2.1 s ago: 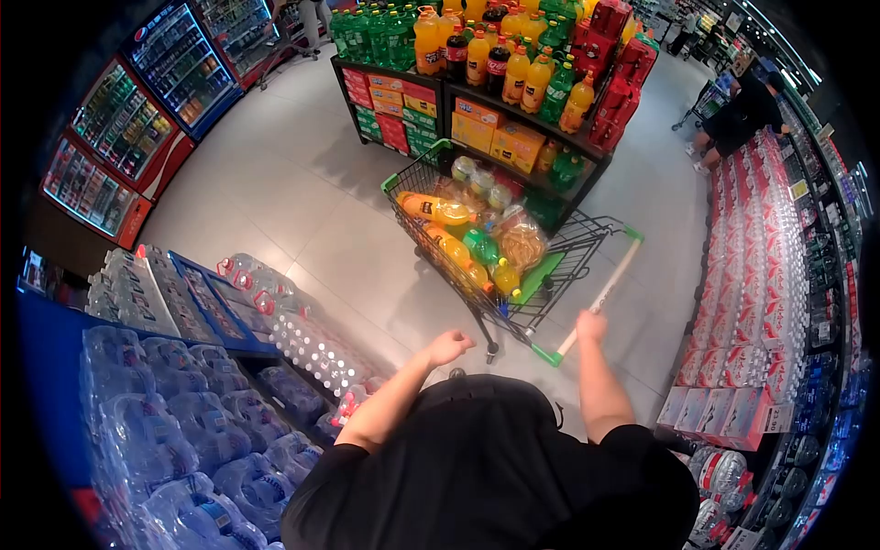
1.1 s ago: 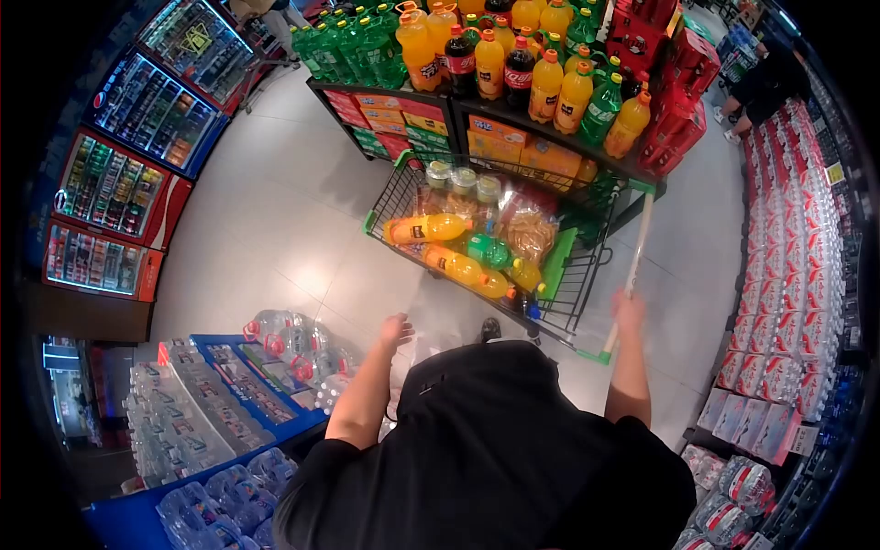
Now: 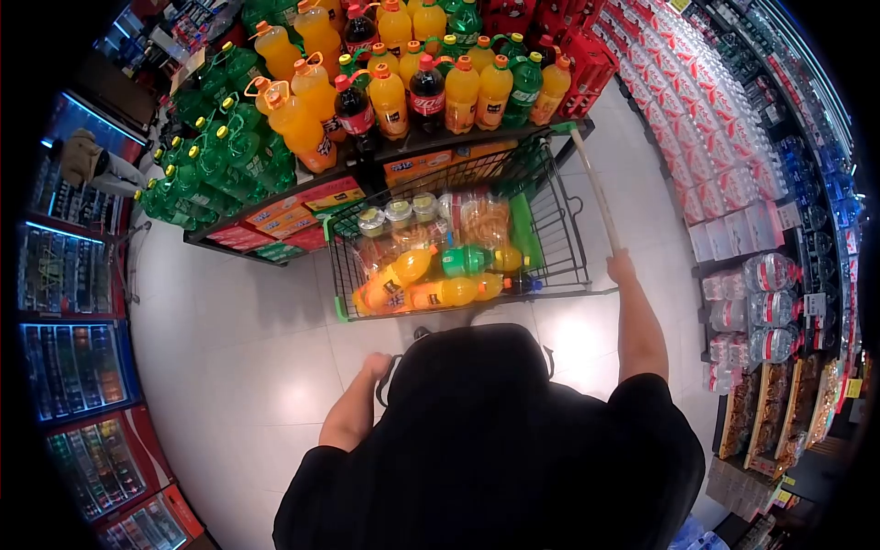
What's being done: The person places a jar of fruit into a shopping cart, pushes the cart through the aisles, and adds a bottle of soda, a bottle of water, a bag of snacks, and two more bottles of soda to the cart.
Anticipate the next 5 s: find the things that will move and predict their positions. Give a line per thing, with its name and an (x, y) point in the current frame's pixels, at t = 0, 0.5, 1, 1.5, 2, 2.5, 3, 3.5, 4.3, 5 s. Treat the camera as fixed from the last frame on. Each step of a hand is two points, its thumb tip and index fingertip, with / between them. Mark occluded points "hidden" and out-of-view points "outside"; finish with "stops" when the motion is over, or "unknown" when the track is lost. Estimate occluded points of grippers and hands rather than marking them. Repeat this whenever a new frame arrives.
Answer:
twin pack of cola and orange drink bottles: (444, 95) (444, 95) (446, 107) (478, 252) (504, 270) (472, 231) (424, 265) (401, 246) (429, 390) (357, 285)
left hand: (387, 359)/(386, 364) (407, 368)/(407, 374) (405, 360)/(405, 361) (483, 298)/(431, 220) (515, 341)/(434, 228) (387, 314)/(467, 255) (307, 353)/(416, 279) (382, 319)/(326, 263) (418, 420)/(375, 384) (331, 424)/(319, 412)
right hand: (608, 252)/(618, 249) (512, 118)/(522, 90) (436, 87)/(441, 73) (481, 186)/(455, 169) (591, 336)/(511, 296) (596, 239)/(491, 243) (598, 242)/(419, 276) (482, 302)/(453, 243) (459, 440)/(445, 399) (319, 256)/(332, 263)

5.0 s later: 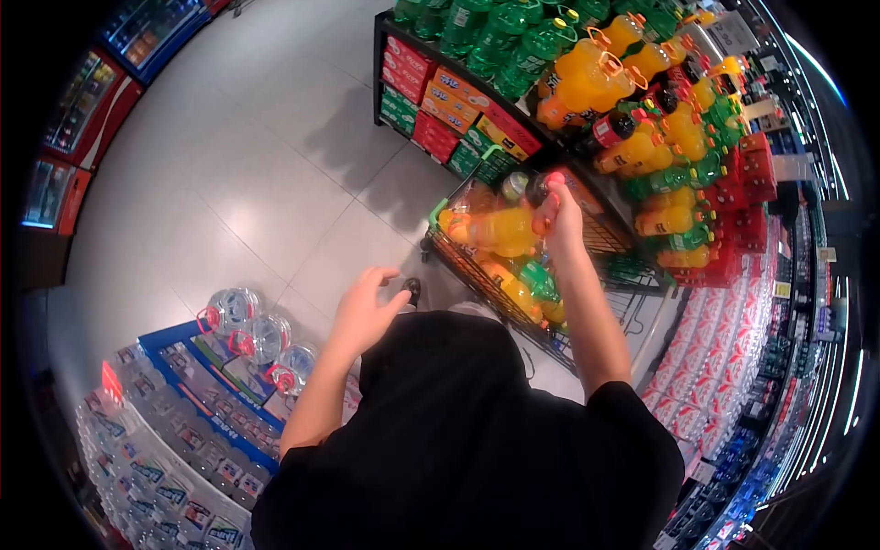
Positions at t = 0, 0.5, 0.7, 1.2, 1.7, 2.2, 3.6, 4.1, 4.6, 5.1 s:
wire shopping cart with green trim: (536, 261) (536, 261) (536, 261) (533, 268) (534, 272) (540, 270) (524, 316) (508, 320) (490, 309) (462, 301)
twin pack of cola and orange drink bottles: (520, 220) (493, 204) (495, 205) (490, 212) stops
left hand: (406, 292)/(397, 269) (398, 318)/(386, 298) (420, 313)/(411, 292) (486, 327)/(481, 303) (552, 412)/(543, 396) (572, 455)/(561, 438) (504, 450)/(499, 449) (512, 466)/(508, 466) (502, 464)/(497, 462) (453, 459)/(449, 457)
right hand: (549, 178)/(550, 193) (509, 191)/(505, 197) (523, 207)/(518, 209) (633, 361)/(646, 365) (626, 348)/(623, 344) (618, 357)/(615, 351) (612, 372)/(614, 362) (618, 381)/(619, 376) (614, 375)/(613, 371) (590, 382)/(587, 378)

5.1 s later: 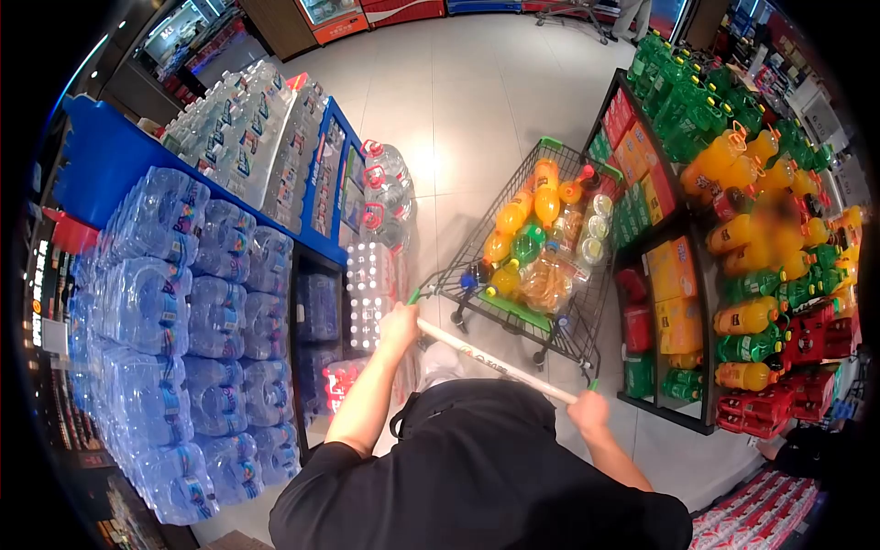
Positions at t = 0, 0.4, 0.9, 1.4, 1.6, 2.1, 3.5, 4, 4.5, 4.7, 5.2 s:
wire shopping cart with green trim: (539, 250) (494, 221) (465, 185) (475, 141) (471, 123) (451, 113) (431, 93) (436, 87) (395, 37) stops
clear water bottle with blue label: hidden hidden hidden hidden hidden (232, 201) (242, 209) (253, 196) (362, 127) (364, 113) (389, 42)
left hand: (413, 318)/(413, 316) (381, 252)/(384, 250) (367, 237)/(370, 231) (388, 225)/(386, 222) (395, 211)/(389, 208) (398, 179)/(394, 178) (218, 173)/(212, 177) (242, 162)/(233, 162) (313, 75)/(309, 76) (318, 62)/(311, 62) (368, 48)/(345, 29)
right hand: (577, 403)/(577, 402) (522, 364)/(531, 366) (518, 326)/(521, 323) (551, 260)/(551, 259) (556, 220)/(556, 216) (549, 167)/(547, 164) (408, 165)/(414, 165) (406, 161)/(412, 162) (362, 85)/(339, 119) (371, 77)/(350, 102) (369, 19)/(376, 17)

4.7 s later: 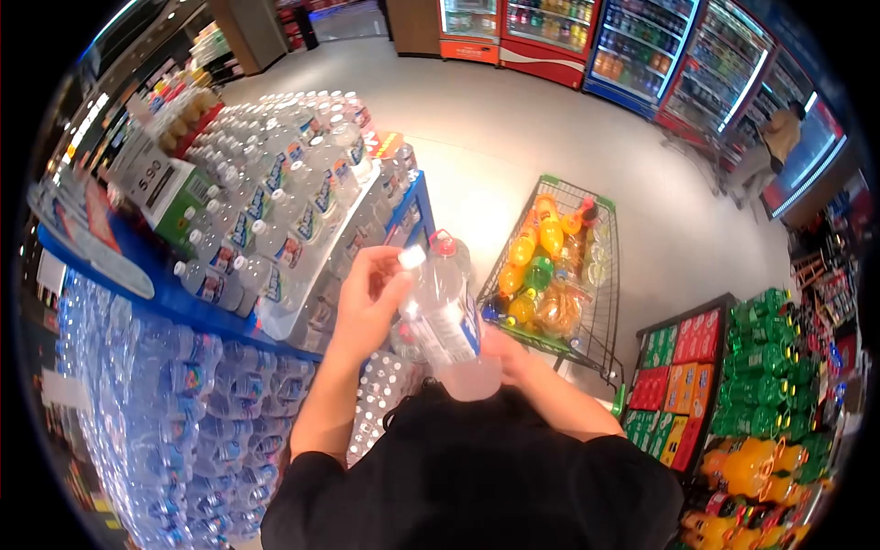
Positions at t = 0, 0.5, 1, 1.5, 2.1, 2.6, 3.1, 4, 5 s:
wire shopping cart with green trim: (557, 275) (557, 275) (557, 275) (557, 275) (557, 275) (587, 265) (602, 258) (606, 224) (636, 201)
clear water bottle with blue label: (448, 324) (535, 259) (484, 252) (419, 264) (507, 339) (589, 331) (593, 328) (583, 296) (611, 254)
left hand: (410, 280)/(398, 253) (501, 351)/(482, 263) (441, 268)/(465, 230) (381, 254)/(446, 240) (492, 313)/(518, 339) (487, 346)/(475, 351) (496, 333)/(486, 339) (486, 247)/(477, 252) (539, 170)/(530, 149)
right hand: (481, 338)/(436, 331) (537, 313)/(547, 258) (470, 367)/(525, 275) (423, 375)/(406, 337) (566, 305)/(538, 299) (591, 319)/(610, 316) (600, 337)/(605, 331) (571, 302)/(567, 311) (598, 245)/(590, 256)

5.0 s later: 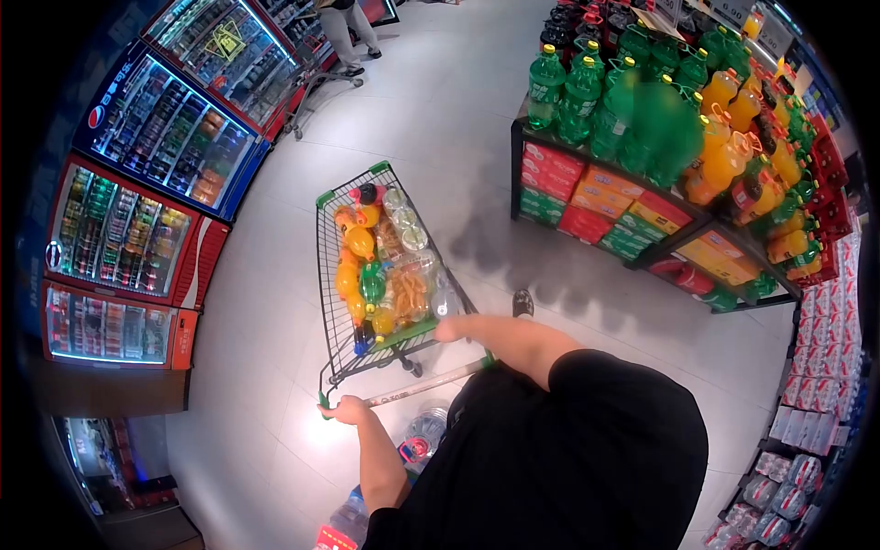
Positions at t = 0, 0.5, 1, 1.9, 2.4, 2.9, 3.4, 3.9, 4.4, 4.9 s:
wire shopping cart with green trim: (385, 278) (382, 231) (402, 189) (429, 126) (441, 105) (451, 86) (460, 70) (469, 62) (473, 63) (477, 65)
clear water bottle with blue label: (443, 300) (440, 256) (447, 201) (503, 80) stops
left hand: (345, 399)/(319, 404) (331, 344)/(302, 347) (329, 263)/(301, 272) (342, 164)/(334, 165) (359, 134)/(354, 138) (374, 105)/(370, 109) (388, 80)/(385, 85) (404, 64)/(400, 69) (416, 56)/(413, 52) (406, 62)/(406, 63)
right hand: (436, 332)/(445, 334) (428, 287)/(435, 293) (432, 225)/(439, 228) (483, 169)/(486, 177) (494, 128)/(496, 136) (498, 103)/(500, 110) (497, 77)/(498, 85) (506, 68)/(507, 75) (529, 19)/(535, 18) (570, 26)/(581, 31)

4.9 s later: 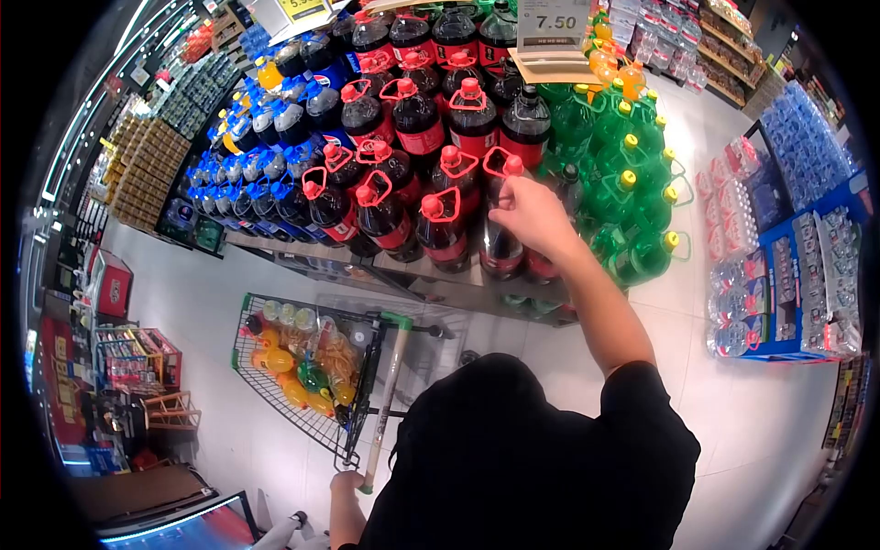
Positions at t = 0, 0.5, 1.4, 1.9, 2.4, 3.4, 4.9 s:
wire shopping cart with green trim: (314, 368) (311, 367) (311, 367) (311, 367) (311, 367) (298, 373) (206, 323)
large cola bottle with black cap: (502, 241) (473, 312) (377, 344) (380, 337) (326, 390) (274, 354) (174, 311)
left hand: (366, 484)/(357, 482) (403, 390)/(358, 338) (349, 411)/(376, 353) (293, 444)/(322, 377) (358, 446)/(296, 404) (328, 469)/(317, 468) (201, 398)/(199, 396)
right hand: (493, 212)/(504, 192) (436, 313)/(482, 296) (394, 385)/(378, 324) (375, 306)/(355, 326) (263, 368)/(257, 348) (292, 374)/(294, 363) (222, 302)/(224, 300)

